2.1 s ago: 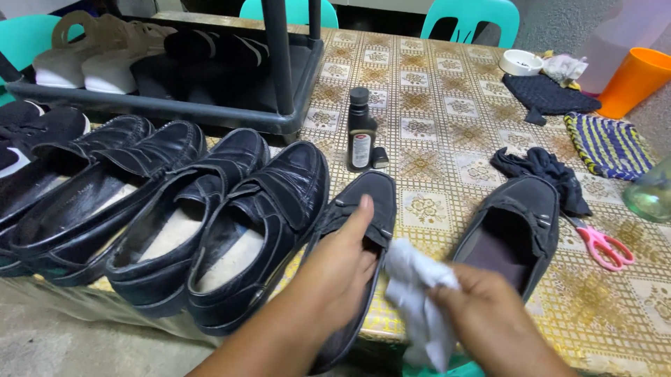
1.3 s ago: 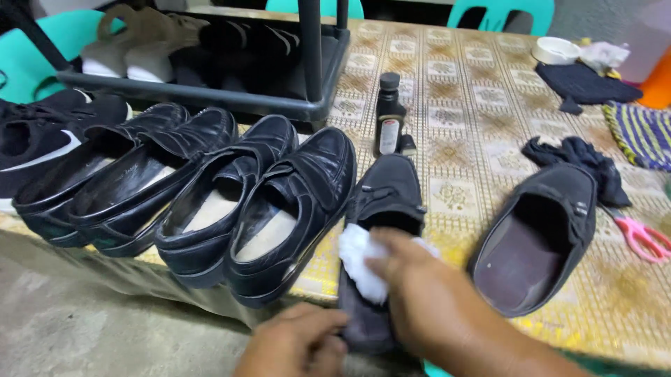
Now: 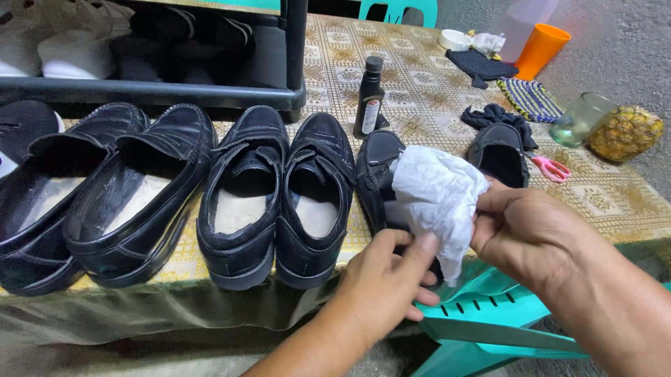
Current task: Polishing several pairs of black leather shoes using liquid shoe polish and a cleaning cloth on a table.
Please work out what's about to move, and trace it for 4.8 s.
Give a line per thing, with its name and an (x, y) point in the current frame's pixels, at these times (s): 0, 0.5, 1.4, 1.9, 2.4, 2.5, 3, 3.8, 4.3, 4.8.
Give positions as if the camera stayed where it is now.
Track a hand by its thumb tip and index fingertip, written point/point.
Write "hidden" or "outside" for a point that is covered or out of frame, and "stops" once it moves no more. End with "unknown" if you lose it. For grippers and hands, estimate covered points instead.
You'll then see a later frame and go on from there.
white cleaning cloth: (438, 202) (449, 216) (423, 227) (421, 238) (434, 234) (449, 234) (443, 243) (388, 210) (383, 217) (403, 205)
left hand: (431, 240)/(419, 247) (414, 237)/(374, 227) (397, 231)/(413, 226) (411, 203)/(423, 212) (423, 205)/(391, 206) (428, 226)/(402, 217) (422, 230)/(419, 211) (397, 288)/(398, 289) (391, 279)/(391, 277) (396, 284)/(396, 279)
right hand: (470, 192)/(447, 166) (484, 204)/(460, 182) (472, 254)/(430, 238) (446, 272)/(433, 262) (460, 223)/(452, 221) (474, 210)/(462, 205) (466, 223)/(432, 234) (401, 226)/(397, 218) (402, 240)/(378, 219) (416, 227)/(408, 218)

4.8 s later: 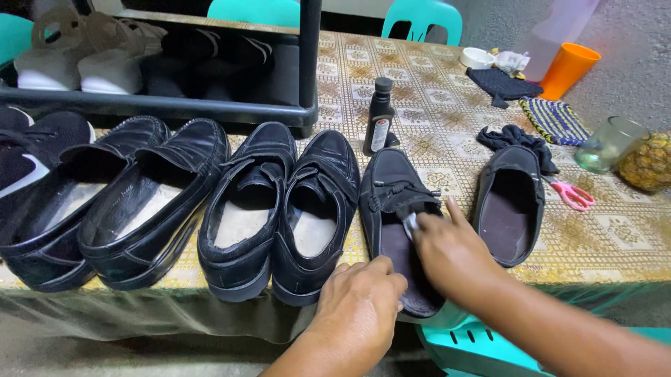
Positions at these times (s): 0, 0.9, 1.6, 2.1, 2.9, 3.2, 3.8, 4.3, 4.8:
white cleaning cloth: (412, 223) (456, 274) (572, 236) (534, 198) (483, 213) (493, 228) (494, 242) (560, 206) (471, 187)
black backless loafer with bow: (402, 225) (409, 224) (443, 197) stops
black backless loafer with bow: (510, 204) (510, 204) (536, 201) (531, 191) (504, 184) (509, 189) (513, 192) (505, 205) (477, 217)
left hand: (398, 305)/(397, 300) (406, 295)/(402, 272) (491, 215)/(482, 209) (492, 191)/(487, 184) (478, 210)/(471, 190) (471, 210)/(469, 189) (474, 208)/(471, 184) (489, 224)/(490, 221) (498, 234)/(483, 226)
right hand: (425, 246)/(417, 236) (477, 292)/(463, 272) (584, 236)/(568, 229) (571, 230)/(543, 201) (513, 244)/(481, 219) (537, 270)/(498, 242) (536, 274)/(497, 250) (584, 220)/(570, 209) (497, 215)/(470, 195)

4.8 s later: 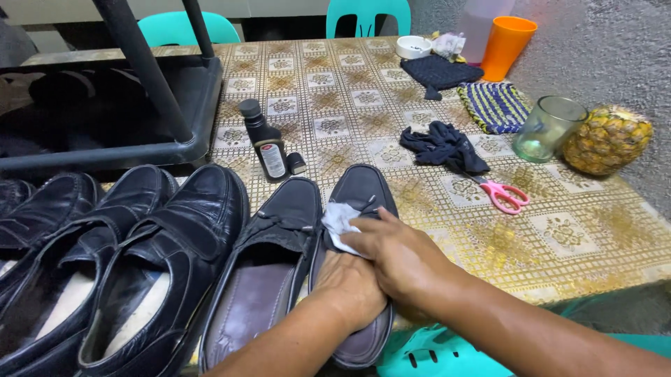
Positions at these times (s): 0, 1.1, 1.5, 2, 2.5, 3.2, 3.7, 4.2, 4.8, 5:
white cleaning cloth: (342, 226) (347, 192) (357, 209) (383, 174) (399, 281) (400, 326) (420, 156) (363, 194) (361, 215) (380, 200)
black backless loafer with bow: (354, 260) (352, 255) (352, 255) (351, 251) (354, 255) (363, 254) (367, 282) (366, 274) (385, 293) (390, 299)
left hand: (387, 274)/(380, 262) (366, 233)/(364, 222) (361, 237)/(359, 222) (347, 217)/(358, 221) (347, 214)/(365, 219) (351, 211)/(368, 214) (369, 250)/(373, 248) (371, 266)/(368, 246) (382, 271)/(378, 245) (387, 276)/(380, 250)
right hand: (373, 256)/(342, 236) (360, 207)/(348, 196) (361, 214)/(354, 206) (399, 191)/(375, 173) (388, 299)/(388, 285) (389, 327)/(394, 315) (419, 174)/(425, 160) (389, 225)/(363, 213) (389, 224)/(365, 224) (395, 218)/(379, 213)

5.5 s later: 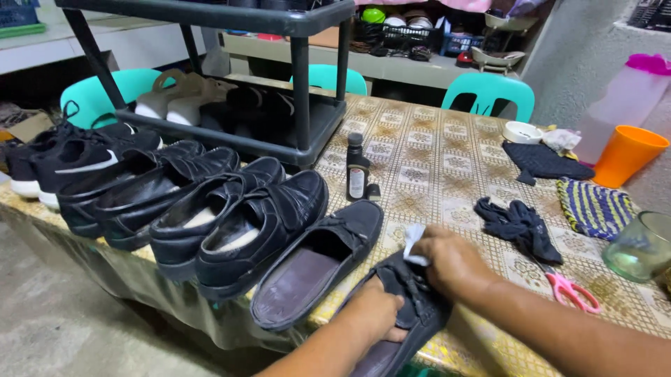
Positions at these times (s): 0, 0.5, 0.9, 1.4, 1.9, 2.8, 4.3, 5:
white cleaning cloth: (414, 243) (402, 249) (398, 243) (436, 260) (503, 245) (458, 224) (459, 249) (443, 280)
black backless loafer with bow: (396, 319) (395, 318) (393, 317) (390, 317) (396, 298) (394, 293) (385, 288) (387, 308)
left hand: (403, 300)/(403, 279) (402, 301)/(402, 279) (402, 297)/(404, 279) (401, 300)/(397, 277) (424, 301)/(417, 297) (418, 306)/(427, 284) (408, 290)/(390, 268) (390, 269)/(409, 278)
right hand: (436, 264)/(412, 253) (427, 269)/(405, 257) (420, 266)/(396, 258) (444, 284)/(441, 273) (509, 245)/(497, 239) (485, 256)/(457, 228) (464, 255)/(449, 238) (473, 320)/(448, 279)

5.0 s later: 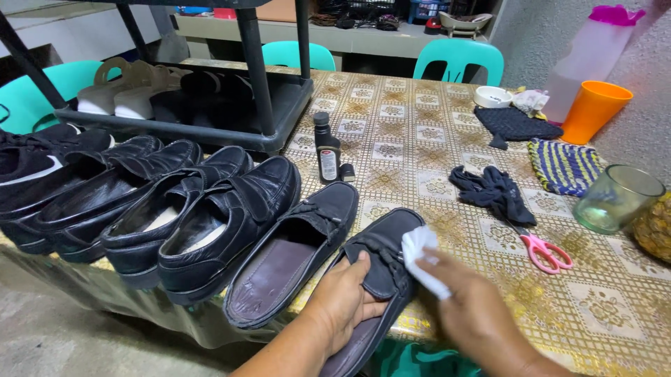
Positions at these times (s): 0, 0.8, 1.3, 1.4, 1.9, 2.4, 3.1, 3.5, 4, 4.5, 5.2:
white cleaning cloth: (421, 258) (371, 321) (415, 249) (415, 260) (376, 281) (374, 279) (373, 272) (363, 279) (383, 269) (380, 236) (373, 246)
left hand: (366, 253)/(387, 260) (357, 244)/(382, 259) (356, 242)/(393, 258) (355, 243)/(391, 261) (358, 250)/(385, 257) (345, 245)/(378, 257) (358, 266)/(345, 253) (353, 259)/(369, 248) (364, 274)/(375, 250) (361, 278)/(369, 247) (361, 279)/(372, 253)
right hand: (454, 295)/(427, 256) (412, 345)/(378, 312) (433, 279)/(419, 259) (433, 293)/(411, 267) (392, 316)/(368, 282) (380, 312)/(370, 291) (388, 308)/(364, 275) (362, 273)/(347, 249) (385, 267)/(364, 267) (410, 262)/(371, 236) (381, 249)/(368, 252)

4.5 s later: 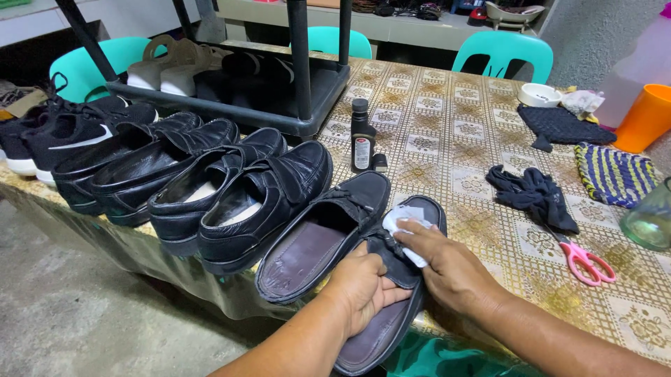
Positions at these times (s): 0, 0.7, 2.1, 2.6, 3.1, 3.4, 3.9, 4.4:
white cleaning cloth: (407, 228) (399, 238) (439, 226) (431, 296) (406, 350) (460, 325) (355, 329) (338, 286)
black backless loafer with bow: (390, 283) (388, 283) (389, 284) (391, 280) (386, 286) (393, 281) (388, 284) (371, 273)
left hand: (386, 268)/(395, 238) (385, 270)/(397, 245) (397, 264)/(404, 245) (407, 255)/(415, 251) (405, 256)/(411, 262) (380, 296)/(386, 275) (325, 332)/(314, 325) (326, 332)/(332, 343)
right hand: (436, 258)/(398, 227) (407, 241)/(393, 243) (452, 253)/(440, 217) (428, 297)/(438, 275) (401, 344)/(402, 343) (464, 313)/(450, 311) (376, 360)/(364, 328) (340, 329)/(329, 298)

